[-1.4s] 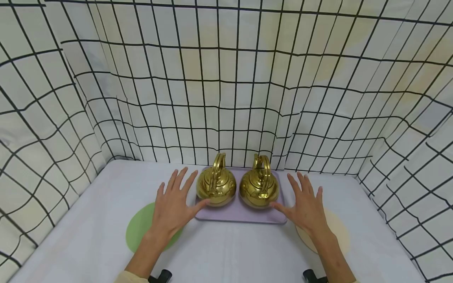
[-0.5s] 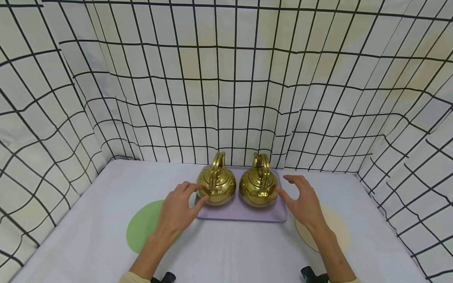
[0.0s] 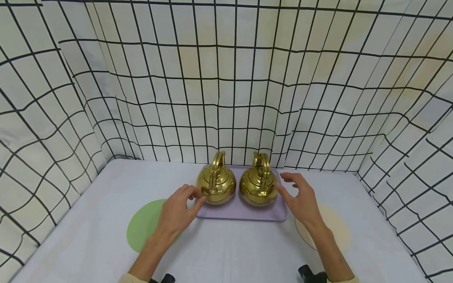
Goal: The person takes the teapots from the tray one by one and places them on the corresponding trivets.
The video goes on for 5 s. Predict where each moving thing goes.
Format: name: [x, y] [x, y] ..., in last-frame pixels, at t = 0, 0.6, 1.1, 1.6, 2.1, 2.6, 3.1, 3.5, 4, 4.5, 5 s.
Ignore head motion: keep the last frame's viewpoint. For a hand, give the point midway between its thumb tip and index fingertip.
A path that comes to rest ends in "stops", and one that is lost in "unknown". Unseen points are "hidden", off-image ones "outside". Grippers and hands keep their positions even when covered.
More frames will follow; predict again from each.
left hand: [195, 197] [193, 205] [192, 210] stops
right hand: [270, 181] [267, 178] [265, 178] [262, 176] [260, 174] stops

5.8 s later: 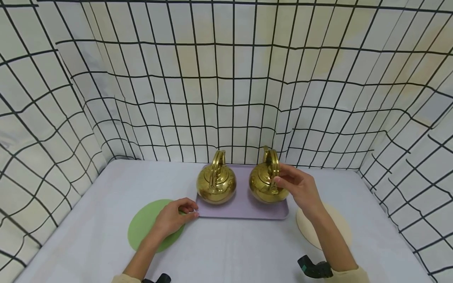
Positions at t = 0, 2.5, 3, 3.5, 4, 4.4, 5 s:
gold metal teapot: [269, 182] [279, 187] [283, 188] [285, 190] [289, 192] [294, 193] [301, 195]
right hand: [266, 172] [278, 177] [281, 178] [283, 179] [288, 181] [293, 182] [301, 184]

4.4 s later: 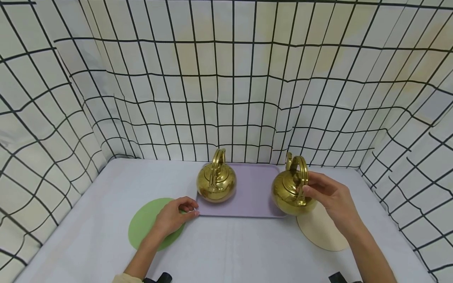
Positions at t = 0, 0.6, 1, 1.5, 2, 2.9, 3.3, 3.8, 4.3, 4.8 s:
gold metal teapot: [294, 192] [301, 194] [306, 196] [310, 198] [314, 202] [321, 206] [324, 208] [328, 211] [328, 216] [328, 215]
right hand: [293, 181] [301, 182] [306, 184] [311, 186] [315, 190] [324, 195] [327, 197] [333, 200] [332, 203] [332, 205]

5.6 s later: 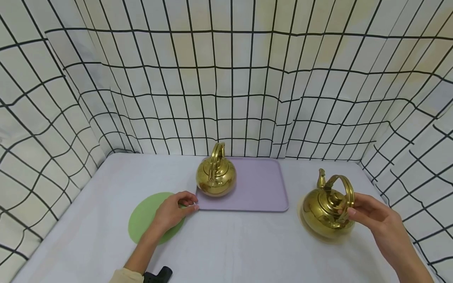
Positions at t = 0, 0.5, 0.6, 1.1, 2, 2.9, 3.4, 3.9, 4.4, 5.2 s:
right hand: [336, 202] [338, 200] [338, 197] [344, 185] [324, 171] [286, 175] [271, 180] [265, 184] [261, 190] [255, 199]

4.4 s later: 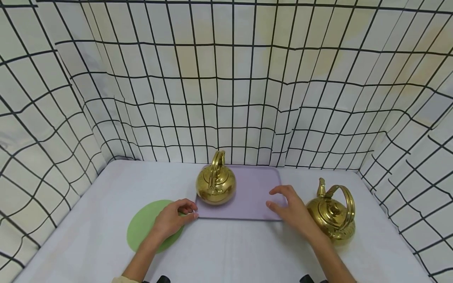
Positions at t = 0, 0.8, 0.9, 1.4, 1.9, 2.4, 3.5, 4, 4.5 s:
left hand: [189, 212] [189, 212] [189, 212] [189, 212] [189, 211] [181, 199] [191, 180] [196, 177] [199, 176]
right hand: [260, 198] [255, 207] [254, 207] [253, 209] stops

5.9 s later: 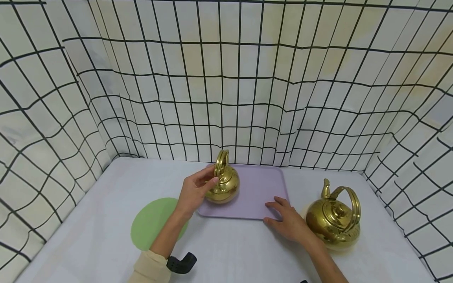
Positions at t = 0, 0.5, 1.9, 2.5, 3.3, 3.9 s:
gold metal teapot: [220, 183] [218, 183] [205, 184] [196, 188] [186, 193] [179, 196]
left hand: [210, 173] [208, 172] [190, 172] [181, 175] [170, 179] [162, 182]

